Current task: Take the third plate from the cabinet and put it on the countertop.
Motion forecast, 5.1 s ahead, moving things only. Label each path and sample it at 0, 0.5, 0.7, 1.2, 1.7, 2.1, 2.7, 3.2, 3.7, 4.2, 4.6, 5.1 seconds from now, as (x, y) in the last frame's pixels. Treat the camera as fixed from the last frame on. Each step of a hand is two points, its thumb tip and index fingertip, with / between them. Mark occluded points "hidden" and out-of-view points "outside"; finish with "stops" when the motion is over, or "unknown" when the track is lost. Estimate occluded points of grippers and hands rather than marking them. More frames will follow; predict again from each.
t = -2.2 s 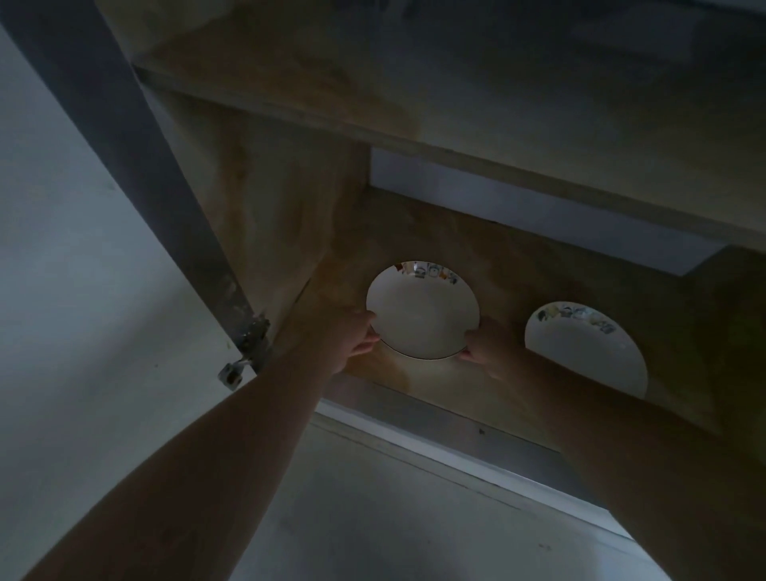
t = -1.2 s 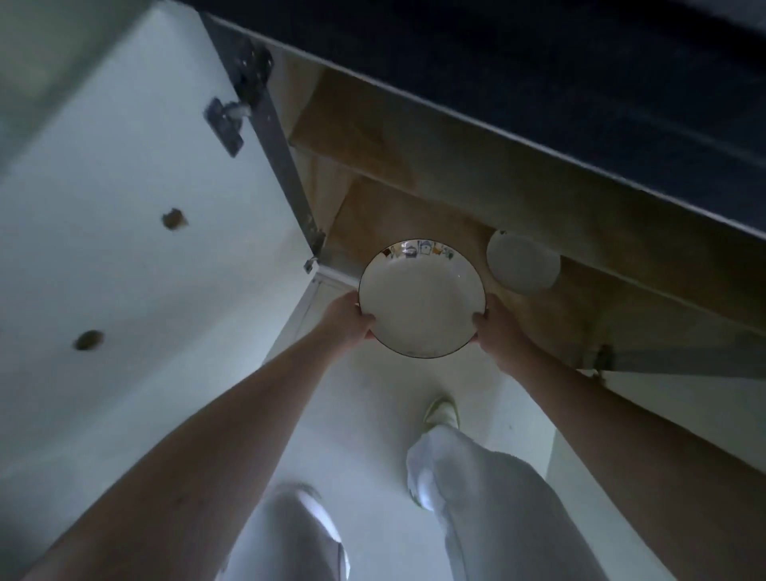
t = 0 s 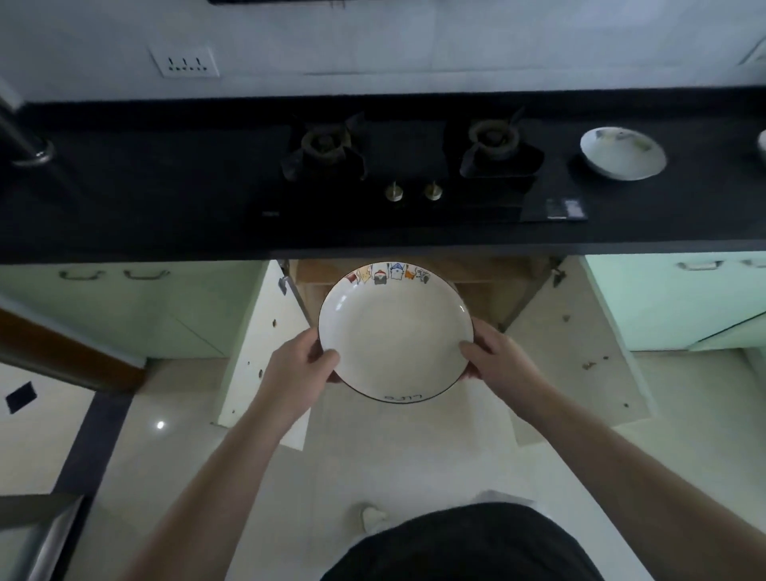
white plate with cartoon rim: (396, 332) (666, 338) (754, 353) (578, 352) (192, 370) (52, 335) outside outside outside outside (21, 168) (40, 175)
left hand: (330, 358)/(346, 352) (566, 345)/(564, 341) (612, 358)/(637, 344) (459, 375)/(468, 326) (116, 419)/(104, 368) outside outside outside outside outside outside/(1, 170) (14, 186)/(23, 178)
right hand: (464, 345)/(445, 331) (716, 364)/(693, 347) outside (646, 345)/(622, 339) (314, 332)/(295, 319) (173, 297)/(154, 304) outside outside outside (46, 179)/(56, 170) (78, 182)/(92, 176) (92, 187)/(110, 184)

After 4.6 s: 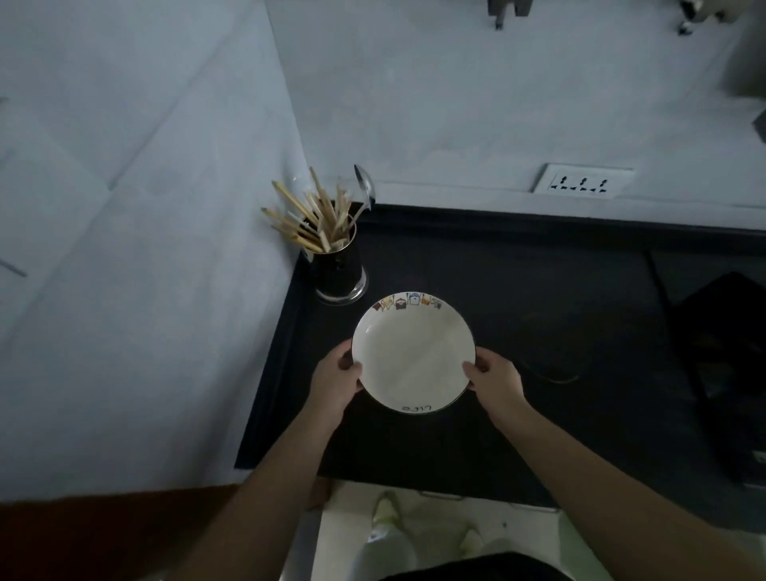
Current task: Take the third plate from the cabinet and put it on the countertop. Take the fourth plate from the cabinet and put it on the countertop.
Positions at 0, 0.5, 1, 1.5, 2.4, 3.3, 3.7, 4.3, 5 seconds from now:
white plate with cartoon rim: (413, 352) (413, 351) (412, 346) (412, 332) stops
left hand: (365, 363)/(361, 337) (363, 354)/(357, 331) (369, 333)/(354, 308) (508, 438)/(518, 410) outside unknown
right hand: (465, 364)/(467, 347) (459, 359)/(466, 346) (473, 362)/(478, 354) (599, 491)/(589, 483) unknown

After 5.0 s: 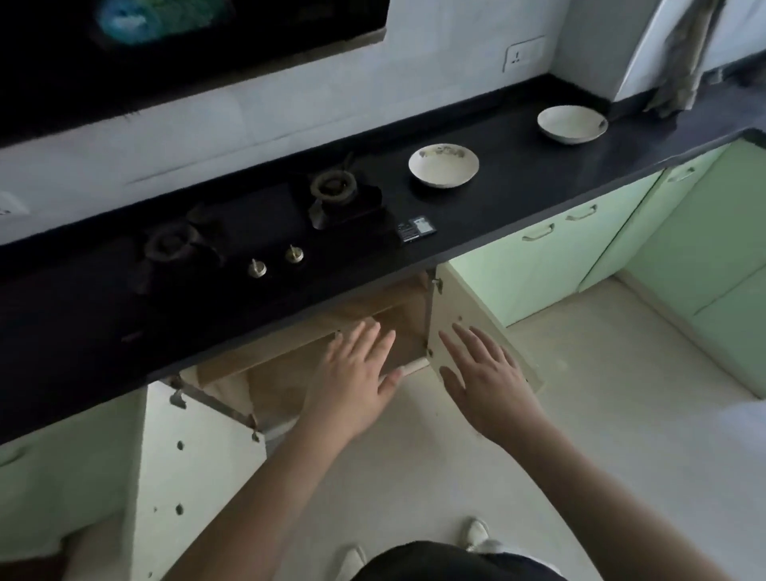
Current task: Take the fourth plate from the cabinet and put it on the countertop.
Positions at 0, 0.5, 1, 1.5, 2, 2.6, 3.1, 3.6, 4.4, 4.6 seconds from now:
smaller white plate with cartoon rim: (357, 335) (357, 335) (357, 335) (357, 335) (357, 335) (357, 335) (359, 334) (357, 335) (348, 371) (344, 383)
left hand: (402, 364)/(391, 322) (340, 379)/(322, 347) (324, 348)/(313, 323) (344, 348)/(334, 336) (359, 362)/(350, 356) (354, 351)/(346, 338) (342, 341)/(326, 336) (343, 347)/(343, 344) (325, 391)/(327, 386) (319, 406)/(321, 397)
right hand: (442, 367)/(441, 328) (390, 355)/(385, 323) (364, 344)/(364, 314) (363, 346)/(362, 326) (361, 348)/(362, 335) (364, 339)/(361, 326) (372, 321)/(378, 314) (375, 325)/(372, 321) (370, 361)/(362, 352) (368, 371)/(362, 366)

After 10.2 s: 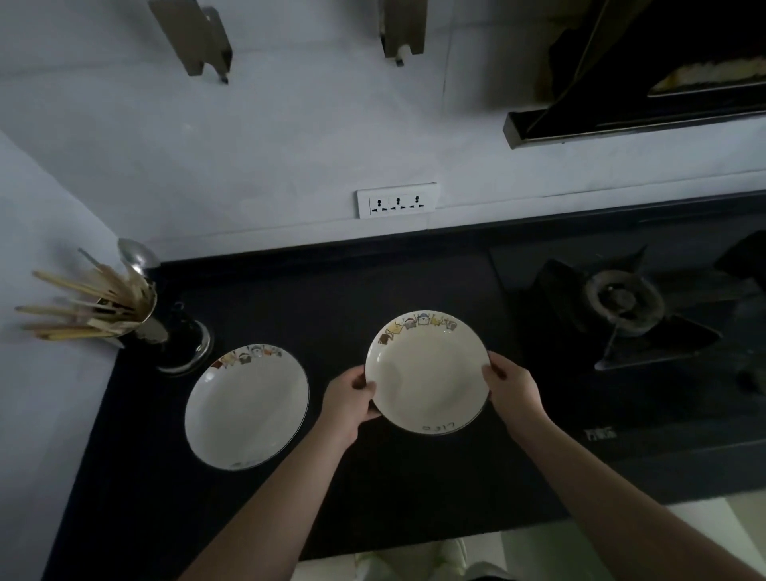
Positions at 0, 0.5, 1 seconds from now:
right hand: (486, 366)/(475, 353) (491, 368)/(490, 355) (492, 369)/(492, 356)

